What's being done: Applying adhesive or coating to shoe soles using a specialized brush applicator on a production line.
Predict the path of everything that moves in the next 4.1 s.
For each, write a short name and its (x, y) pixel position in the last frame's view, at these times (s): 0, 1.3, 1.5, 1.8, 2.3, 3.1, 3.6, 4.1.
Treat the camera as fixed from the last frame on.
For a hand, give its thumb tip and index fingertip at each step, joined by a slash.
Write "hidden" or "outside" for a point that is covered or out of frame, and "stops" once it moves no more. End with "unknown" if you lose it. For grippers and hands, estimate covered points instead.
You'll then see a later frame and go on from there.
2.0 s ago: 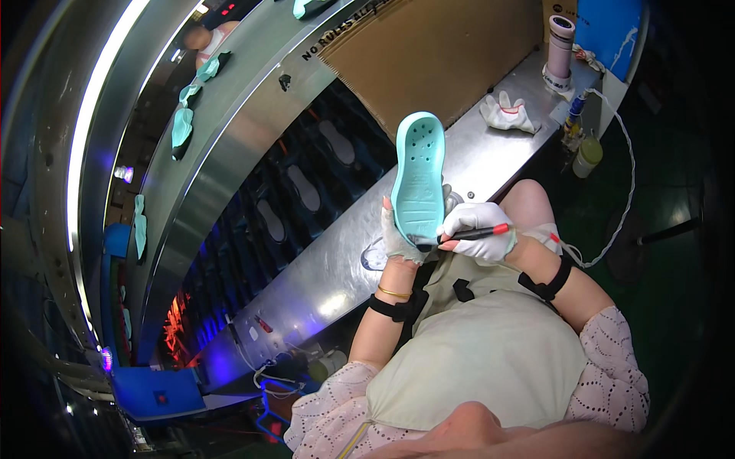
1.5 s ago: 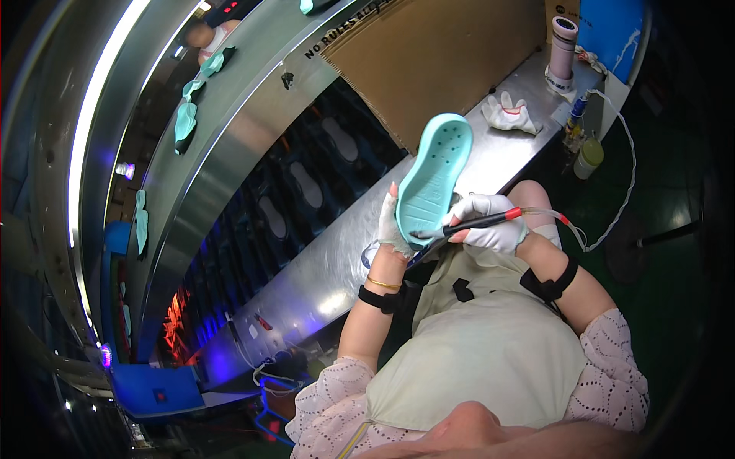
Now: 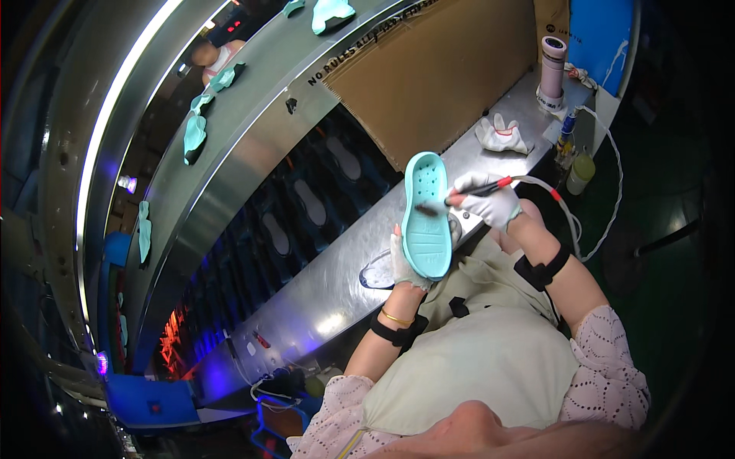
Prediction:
black and red applicator brush with hose: (471, 193) (497, 204) (493, 203) (494, 201) (483, 210) (466, 223) (450, 233) (446, 248)
turquoise shoe sole: (426, 216) (338, 125) (276, 49) stops
turquoise shoe sole: (195, 137) (195, 137) (195, 137) (195, 137) (196, 139) (417, 278) (437, 263) (424, 266)
left hand: (392, 221)/(432, 203) (304, 140)/(353, 118) (242, 72)/(258, 56) (232, 99)/(217, 84) (191, 148)/(186, 147) (371, 250)/(420, 233) (387, 244)/(420, 224) (379, 240)/(414, 223)
right hand: (452, 202)/(454, 196) (478, 212)/(481, 206) (473, 213)/(477, 207) (482, 210)/(484, 202) (465, 216)/(467, 211) (450, 231)/(450, 224) (431, 242)/(431, 230) (431, 259)/(429, 249)

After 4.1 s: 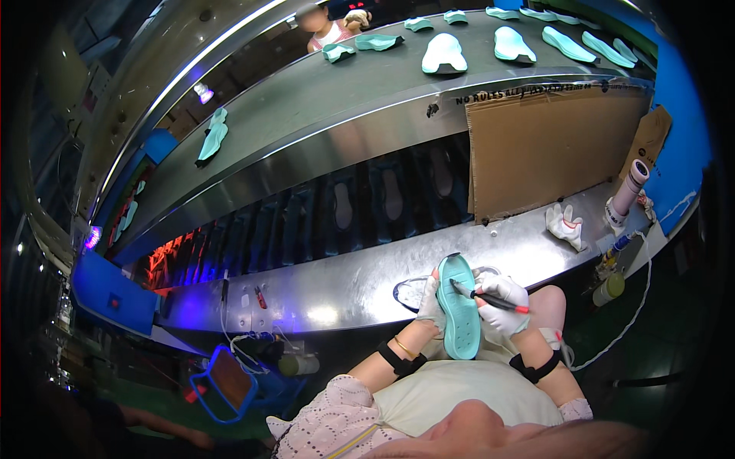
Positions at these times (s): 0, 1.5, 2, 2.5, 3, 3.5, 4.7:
black and red applicator brush with hose: (491, 299) (498, 307) (492, 313) (503, 309) (522, 286) (507, 276) (498, 307)
turquoise shoe sole: (458, 306) (458, 259) (475, 270) (471, 277) (427, 245) (476, 295) (455, 266)
left hand: (433, 266)/(468, 266) (425, 254)/(478, 253) (459, 250)/(486, 263) (472, 251)/(488, 267) (386, 213)/(436, 212) (456, 275)/(486, 278) (428, 248)/(468, 245)
right hand: (474, 303)/(478, 294) (480, 317)/(485, 305) (478, 320)/(481, 316) (493, 318)/(493, 315) (507, 296)/(512, 284) (491, 271)/(496, 264) (485, 308)/(486, 303)

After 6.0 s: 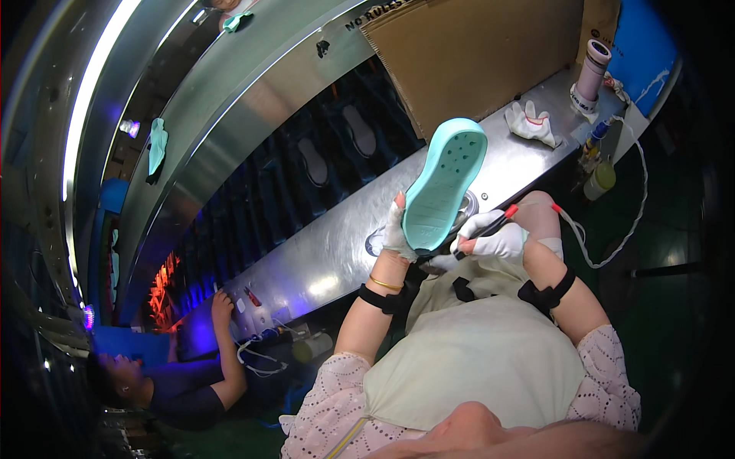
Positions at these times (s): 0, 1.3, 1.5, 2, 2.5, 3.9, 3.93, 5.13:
black and red applicator brush with hose: (477, 233) (469, 233) (478, 218) (474, 206) (497, 158) (491, 193) (493, 188) (521, 168)
turquoise shoe sole: (442, 185) (427, 177) (429, 180) (429, 185) (441, 204) (434, 204) (432, 206) outside
left hand: (397, 191)/(442, 180) (393, 186)/(434, 174) (394, 191)/(433, 177) (398, 200)/(431, 182) (409, 211)/(449, 196) (399, 211)/(442, 194) (399, 213)/(441, 196) (268, 4)/(275, 0)
right hand: (462, 249)/(462, 242) (450, 237)/(451, 231) (459, 222)/(459, 221) (455, 207)/(456, 204) (474, 159)/(479, 160) (477, 203)/(476, 194) (484, 194)/(483, 185) (515, 177)/(512, 170)

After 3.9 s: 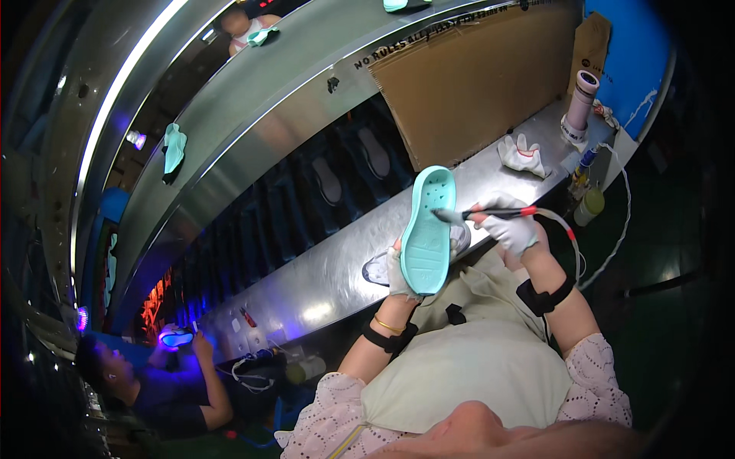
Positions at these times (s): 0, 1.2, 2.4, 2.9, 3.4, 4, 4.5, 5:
black and red applicator brush with hose: (485, 213) (511, 196) (480, 256) (486, 230) (493, 227) (489, 231) (482, 231) (477, 234)
turquoise shoe sole: (428, 229) (332, 16) stops
turquoise shoe sole: (173, 155) (173, 155) (171, 161) (224, 214) (411, 289) stops
left hand: (397, 237)/(437, 223) (287, 35)/(294, 32) (178, 184)/(174, 179) (158, 214)/(157, 194) (371, 249)/(421, 234) (380, 254)/(430, 243) stops
right hand: (476, 219)/(475, 211) (505, 204)/(503, 197) (466, 256)/(469, 251) (476, 233)/(480, 227) (482, 233)/(485, 221) (479, 240)/(479, 225) (475, 239)/(474, 225) (472, 242)/(471, 229)

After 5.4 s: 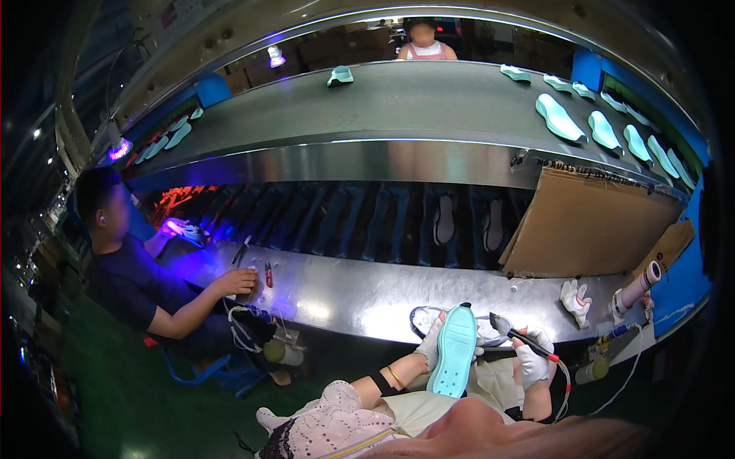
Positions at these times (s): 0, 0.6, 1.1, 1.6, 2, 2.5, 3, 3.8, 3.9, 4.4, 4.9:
black and red applicator brush with hose: (525, 339) (527, 331) (506, 340) (497, 356) (505, 354) (505, 353) (499, 353) (511, 349) (529, 340) (529, 328) (509, 353)
turquoise shoe sole: (454, 351) (488, 349) (481, 346) (465, 349) (472, 331) (475, 301) (488, 308) (485, 302) (485, 279) (486, 343) (479, 325)
left hand: (442, 311)/(479, 328) (471, 311)/(498, 312) (458, 313)/(488, 323) (457, 303)/(488, 319) (453, 320)/(481, 327) (449, 294)/(495, 298) (467, 287)/(503, 300) (488, 282)/(497, 293) (467, 260)/(484, 253) (481, 319)/(503, 331) (467, 301)/(493, 307)
right hand: (515, 341)/(521, 332) (513, 325)/(519, 320) (494, 336)/(499, 327) (484, 356)/(487, 351) (493, 353)/(496, 348) (491, 350)/(496, 347) (484, 364)/(490, 354) (496, 355)/(500, 351) (513, 343)/(519, 337) (516, 321)/(520, 317) (496, 350)/(501, 346)

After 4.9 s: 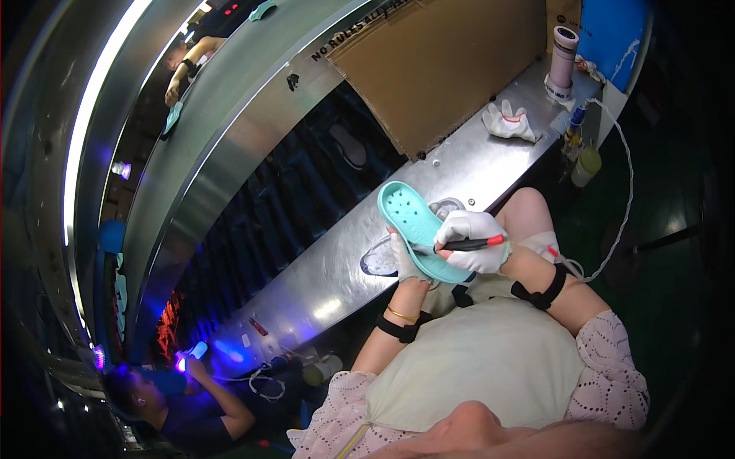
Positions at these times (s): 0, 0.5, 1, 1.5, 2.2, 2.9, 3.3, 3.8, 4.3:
black and red applicator brush with hose: (462, 244) (463, 223) (462, 247) (462, 242) (456, 246) (463, 238) (461, 231) (462, 220) (477, 233)
turquoise shoe sole: (420, 232) (409, 222) (404, 203) (411, 196) (445, 207) (419, 195) (424, 204) (422, 222) (415, 215)
left hand: (387, 225)/(422, 204) (373, 222)/(408, 200) (375, 221)/(409, 192) (373, 211)/(414, 189) (405, 196)/(434, 206) (386, 206)/(429, 192) (392, 216)/(429, 199) (387, 232)/(431, 212) (388, 229)/(418, 211)
right hand: (446, 251)/(446, 245) (448, 232)/(447, 228) (444, 255)/(447, 247) (446, 259)/(447, 248) (451, 267)/(448, 252) (445, 248)/(444, 240) (442, 244)/(441, 236) (450, 228)/(451, 221) (475, 239)/(467, 238)

